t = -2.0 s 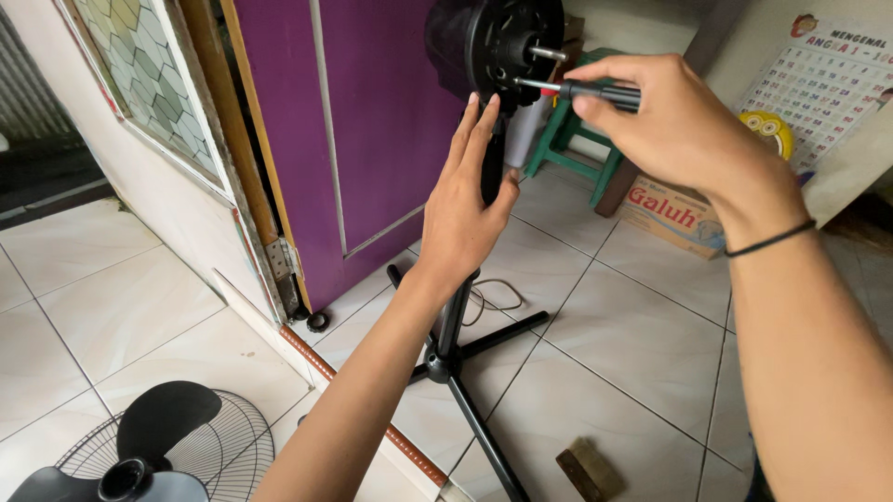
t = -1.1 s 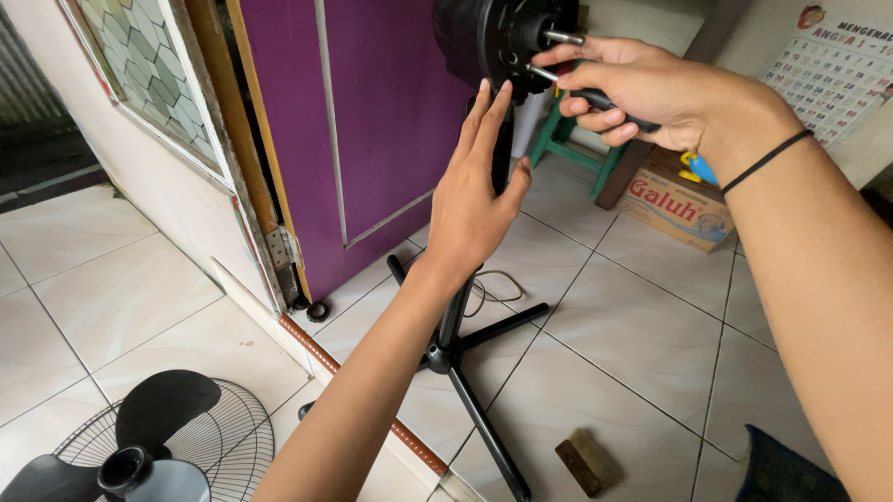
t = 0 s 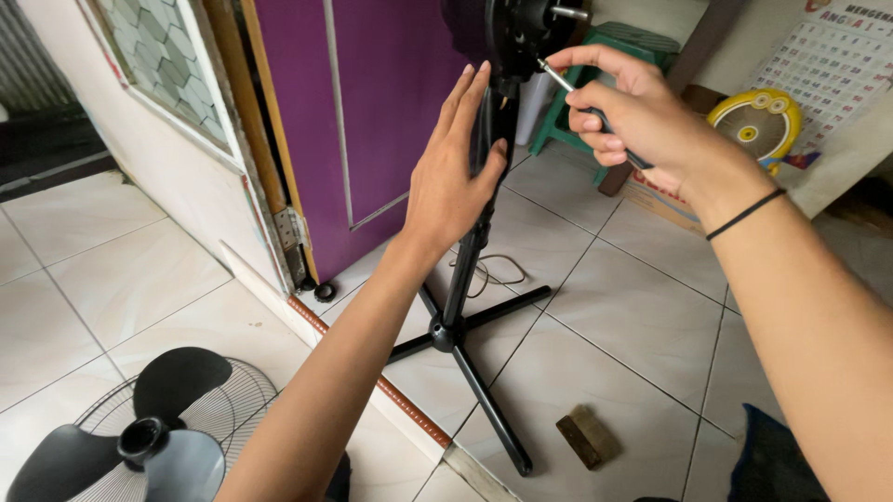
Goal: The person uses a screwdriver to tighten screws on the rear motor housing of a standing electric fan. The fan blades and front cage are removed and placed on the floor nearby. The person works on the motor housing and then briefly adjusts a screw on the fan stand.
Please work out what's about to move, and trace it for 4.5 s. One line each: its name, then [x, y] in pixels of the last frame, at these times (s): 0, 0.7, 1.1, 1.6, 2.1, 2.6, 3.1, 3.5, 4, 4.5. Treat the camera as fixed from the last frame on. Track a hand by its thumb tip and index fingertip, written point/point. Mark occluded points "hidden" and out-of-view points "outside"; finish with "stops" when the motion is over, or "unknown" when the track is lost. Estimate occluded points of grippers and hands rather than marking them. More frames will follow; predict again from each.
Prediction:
black-handled screwdriver: [593, 112] [451, 177] [438, 188] [446, 206] [458, 187] [465, 181] [465, 186] [470, 207] [478, 224] [491, 235]
small metal screw: [541, 63] [408, 147] [403, 165] [410, 186] [426, 165] [434, 156] hidden hidden hidden hidden
left hand: [501, 147]/[481, 61] [344, 182]/[316, 97] [338, 190]/[317, 112] [376, 197]/[362, 130] [417, 190]/[404, 129] [425, 188]/[413, 128] [422, 190]/[409, 130] [426, 201]/[415, 145] [434, 213]/[425, 157] [436, 226]/[428, 176]
right hand: [573, 101]/[547, 68] [446, 183]/[421, 144] [436, 197]/[416, 167] [434, 207]/[415, 176] [452, 194]/[438, 162] [459, 188]/[445, 158] [458, 192]/[443, 156] [465, 209]/[447, 177] [466, 226]/[450, 191] [483, 240]/[475, 186]

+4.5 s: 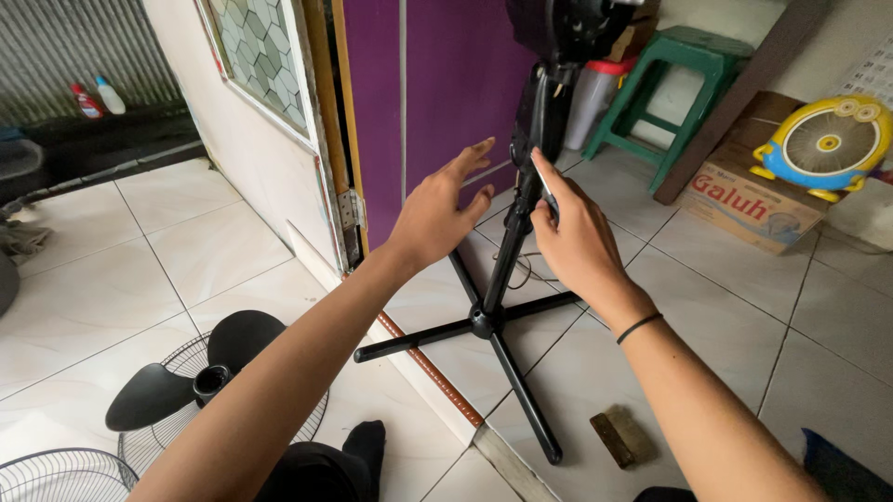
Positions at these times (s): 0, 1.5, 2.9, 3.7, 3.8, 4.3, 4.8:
black-handled screwdriver: [550, 202] [566, 236] [586, 235] [580, 221] [581, 219] [571, 220] [572, 212]
black standing fan body: [526, 195] [541, 167] [547, 187] [544, 184] stops
left hand: [488, 189]/[484, 135] [574, 101]/[514, 69] [583, 136]/[514, 61] [568, 204]/[530, 145] [573, 189]/[535, 141] [571, 165]/[550, 150] [553, 188]/[540, 142]
right hand: [540, 207]/[536, 146] [550, 233]/[550, 195] [575, 239]/[575, 211] [585, 209]/[568, 196] [584, 209]/[566, 196] [573, 214]/[558, 196] [576, 211]/[562, 195]

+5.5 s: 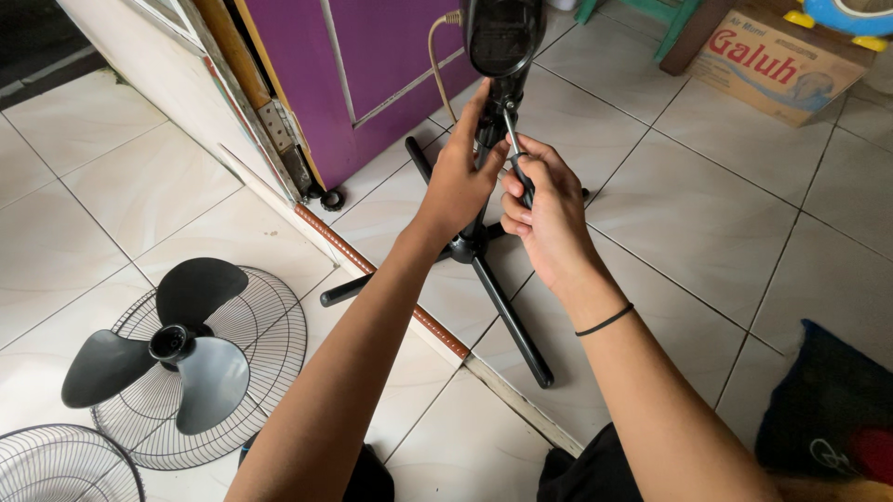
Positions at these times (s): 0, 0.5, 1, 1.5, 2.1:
black standing fan body: [493, 125] [491, 125] [492, 126] [492, 127] [492, 108]
left hand: [510, 143]/[486, 78] [505, 144]/[486, 83] [511, 142]/[486, 84] [504, 152]/[485, 82] [512, 117]/[498, 65]

